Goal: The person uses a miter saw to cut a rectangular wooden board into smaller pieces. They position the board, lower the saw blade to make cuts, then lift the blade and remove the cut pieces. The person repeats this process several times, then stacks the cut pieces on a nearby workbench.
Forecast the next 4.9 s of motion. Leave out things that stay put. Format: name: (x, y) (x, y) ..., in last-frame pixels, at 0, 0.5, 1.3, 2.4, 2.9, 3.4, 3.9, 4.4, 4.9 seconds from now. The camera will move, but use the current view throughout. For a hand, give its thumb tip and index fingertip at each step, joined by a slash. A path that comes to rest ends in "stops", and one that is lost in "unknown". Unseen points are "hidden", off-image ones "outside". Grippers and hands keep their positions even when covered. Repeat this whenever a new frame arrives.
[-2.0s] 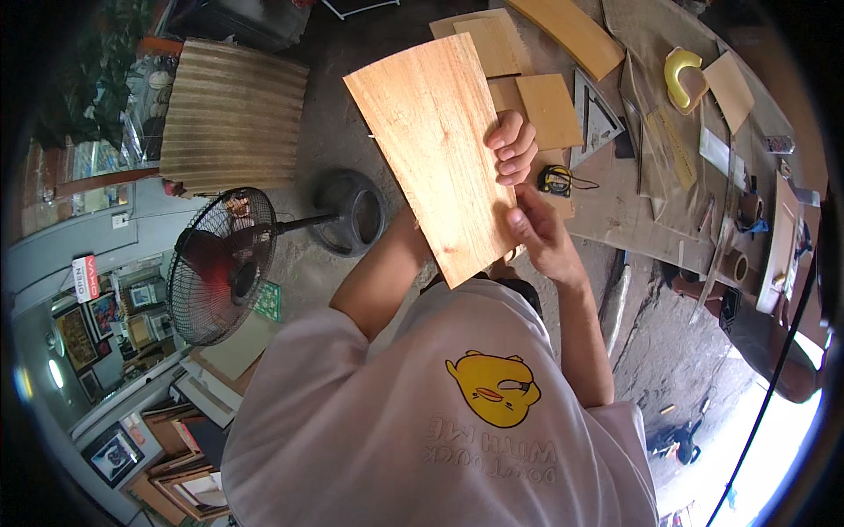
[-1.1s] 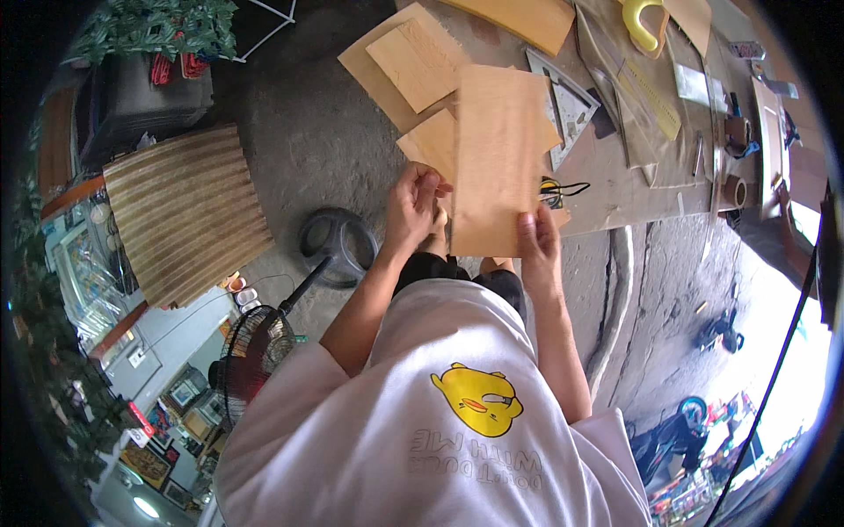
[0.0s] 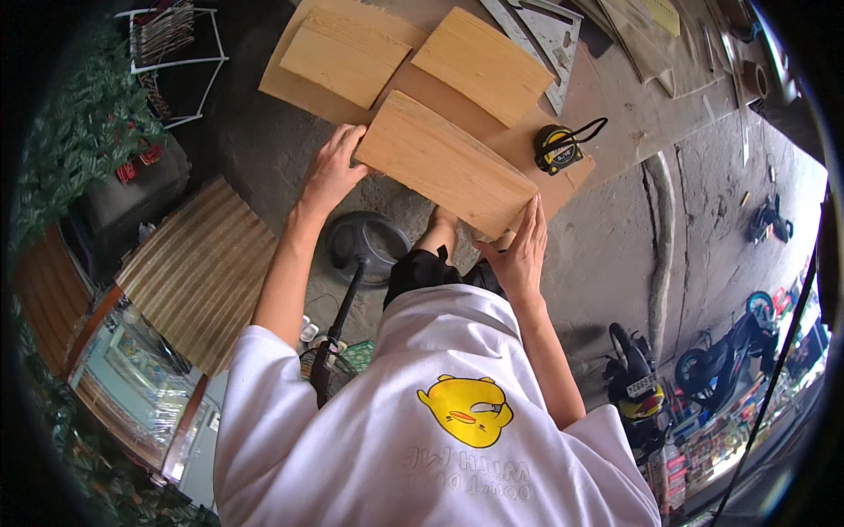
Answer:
gold engraved award plate: (659, 13) (659, 13) (659, 13) (659, 13) outside outside (681, 12) (465, 173) (452, 174)
left hand: (368, 166)/(364, 126) (344, 162)/(350, 136) (337, 170)/(345, 143) (217, 526)/(182, 456) unknown
right hand: (481, 246)/(539, 197) (479, 242)/(525, 198) (484, 248)/(523, 200) (663, 66)/(669, 58) (633, 7)/(670, 22) (622, 2)/(658, 19) (727, 42)/(727, 40) (530, 214)/(529, 207) (497, 208)/(513, 211)

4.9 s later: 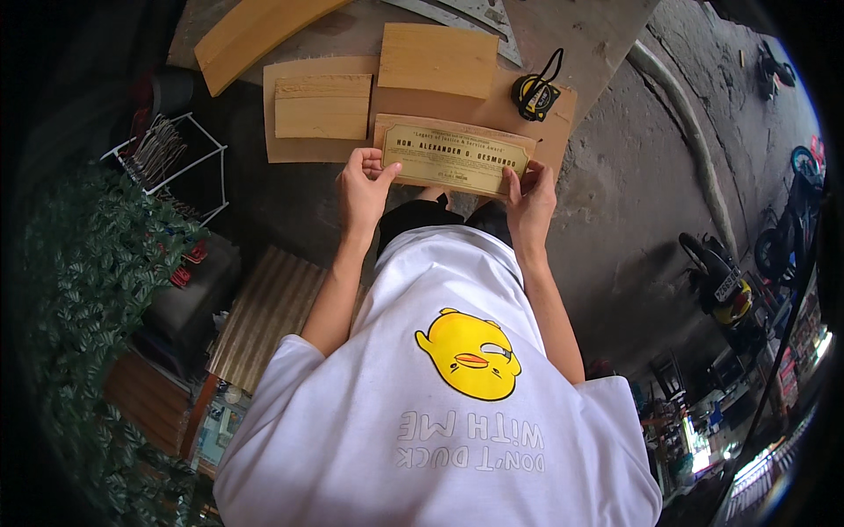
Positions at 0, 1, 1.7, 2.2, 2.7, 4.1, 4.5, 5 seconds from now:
left hand: (400, 164)/(380, 157) (386, 169)/(381, 153) (379, 162)/(381, 152) (375, 159)/(381, 151) (374, 158)/(379, 150) (375, 160)/(380, 151) (375, 159)/(380, 152) (250, 109)/(285, 76)
right hand: (512, 170)/(527, 167) (527, 190)/(526, 177) (535, 193)/(527, 177) (537, 193)/(528, 178) (536, 192)/(527, 177) (537, 193)/(529, 178) (539, 193)/(527, 177) (705, 231)/(703, 180)

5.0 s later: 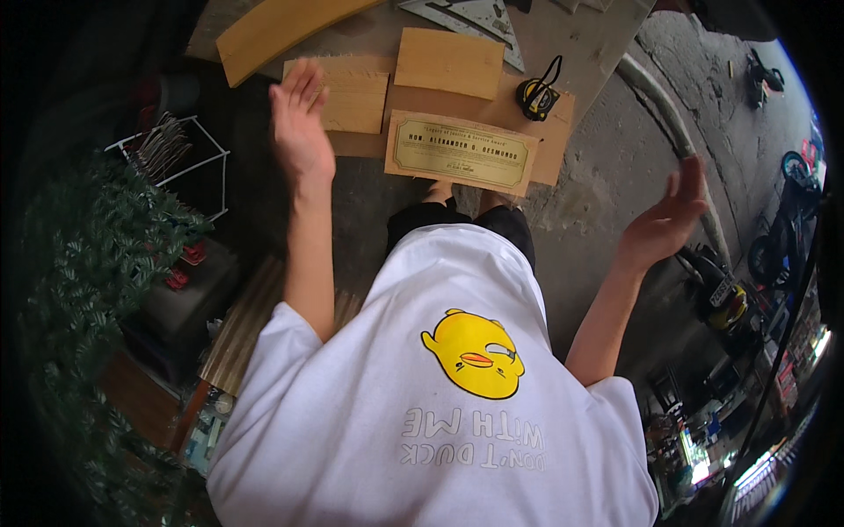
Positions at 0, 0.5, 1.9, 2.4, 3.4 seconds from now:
left hand: (281, 87)/(314, 63) (684, 231)/(689, 169) (656, 111)/(652, 97) (644, 114)/(639, 99) (722, 165)/(721, 151)
right hand: (697, 205)/(691, 162) (689, 184)/(664, 82) (765, 359)/(761, 331) (701, 331)/(705, 307) (636, 100)/(632, 93)

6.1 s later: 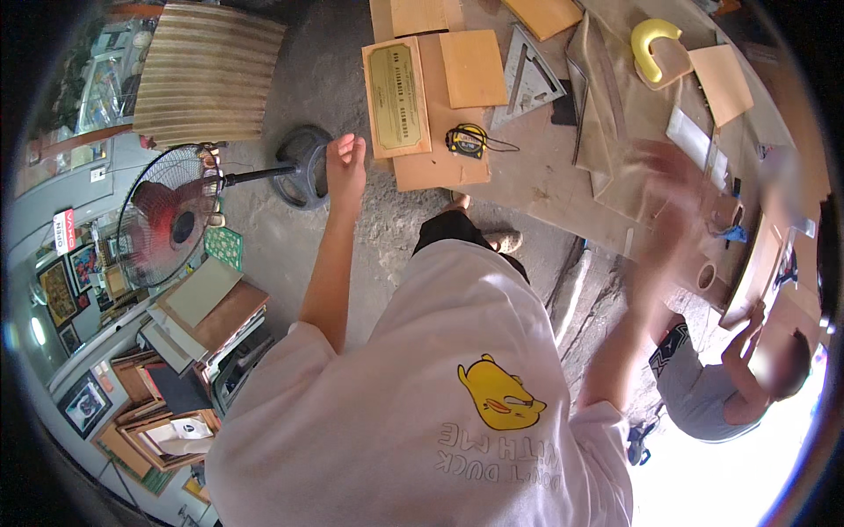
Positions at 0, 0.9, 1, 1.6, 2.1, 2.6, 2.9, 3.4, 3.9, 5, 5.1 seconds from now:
light wooden board: (397, 97) (405, 96) (407, 95) (449, 68) (394, 100) (450, 89) (520, 108) (661, 214) (717, 270) (661, 235) (659, 229)
light wooden board: hidden hidden hidden hidden hidden hidden hidden (562, 153) (586, 158) stops
gold engraved award plate: (394, 96) (408, 94) (410, 93) (486, 109) (602, 83) (606, 52) stops
left hand: (365, 137)/(358, 136) (403, 99)/(392, 93) (406, 97)/(393, 91) (450, 86)/(442, 92) (360, 87)/(384, 95) (423, 80)/(433, 83) (485, 99)/(515, 119) (555, 126)/(555, 128) (583, 152)/(574, 147) (678, 186)/(678, 219) (676, 187)/(670, 219)
right hand: (634, 203)/(660, 166) (506, 122)/(534, 107) (472, 123)/(503, 106) (492, 118)/(501, 117) (622, 87)/(620, 85) (485, 115)/(502, 102) (483, 177)/(574, 131) (666, 256)/(640, 198) (713, 318)/(700, 233) (699, 329)/(676, 277) (700, 324)/(680, 285)

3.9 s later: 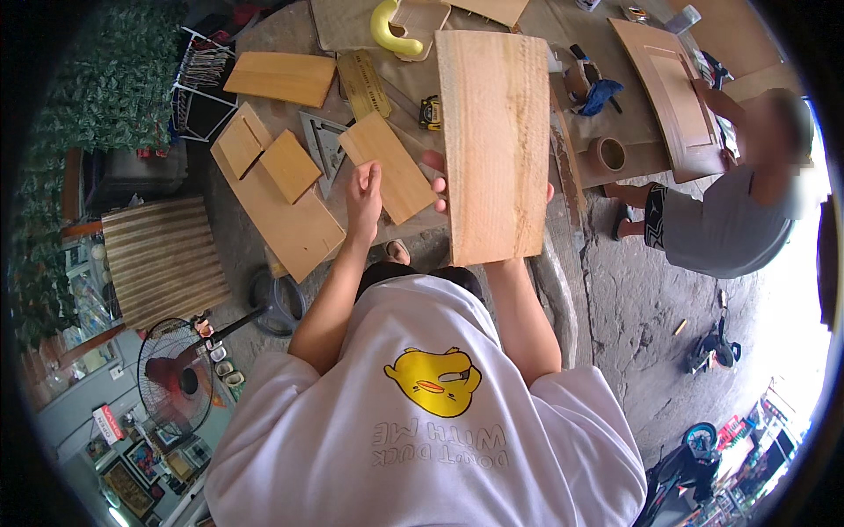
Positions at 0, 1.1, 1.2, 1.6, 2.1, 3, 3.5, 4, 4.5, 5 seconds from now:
light wooden board: (494, 145) (355, 188) (347, 187) (348, 193) (343, 207) (338, 215) (346, 207) (366, 184) (366, 184) (362, 194)
left hand: (375, 166)/(377, 166) (368, 137)/(389, 157) (365, 140)/(381, 165) (346, 156)/(390, 190) (350, 169)/(384, 201) (323, 182)/(368, 209) (315, 174)/(356, 188) (323, 180)/(322, 181) (322, 175)/(323, 178) (318, 183)/(320, 184)
right hand: (565, 185)/(460, 136) (491, 218)/(439, 197) (511, 209)/(465, 196) (509, 196)/(481, 195) (449, 224)/(428, 226) (401, 261)/(392, 247) (402, 248)/(392, 204) (402, 227)/(393, 191) (412, 209)/(394, 189) (416, 210)/(393, 199)

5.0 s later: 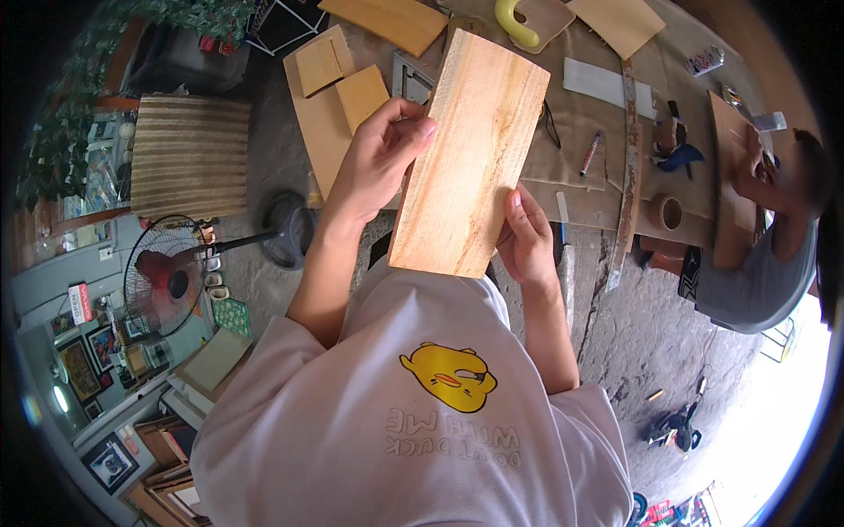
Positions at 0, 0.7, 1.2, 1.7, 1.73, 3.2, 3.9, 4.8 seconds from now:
light wooden board: (468, 155) (475, 151) (476, 148) (395, 125) (391, 130) (348, 161) (354, 183) (334, 157)
light wooden board: (477, 140) (477, 140) (477, 140) (477, 140) (477, 140) (477, 140) (477, 135) (349, 103)
left hand: (434, 125)/(431, 127) (429, 132)/(429, 127) (430, 134)/(430, 129) (359, 116)/(446, 84) (373, 111)/(448, 85) (337, 176)/(327, 160) (338, 188)/(347, 171) (323, 110)/(333, 95)
right hand: (513, 193)/(487, 174) (473, 219)/(483, 168) (481, 212)/(486, 168) (421, 224)/(419, 161) (419, 228)/(413, 166) (398, 202)/(402, 189) (457, 175)/(499, 142) (402, 126)/(434, 105)

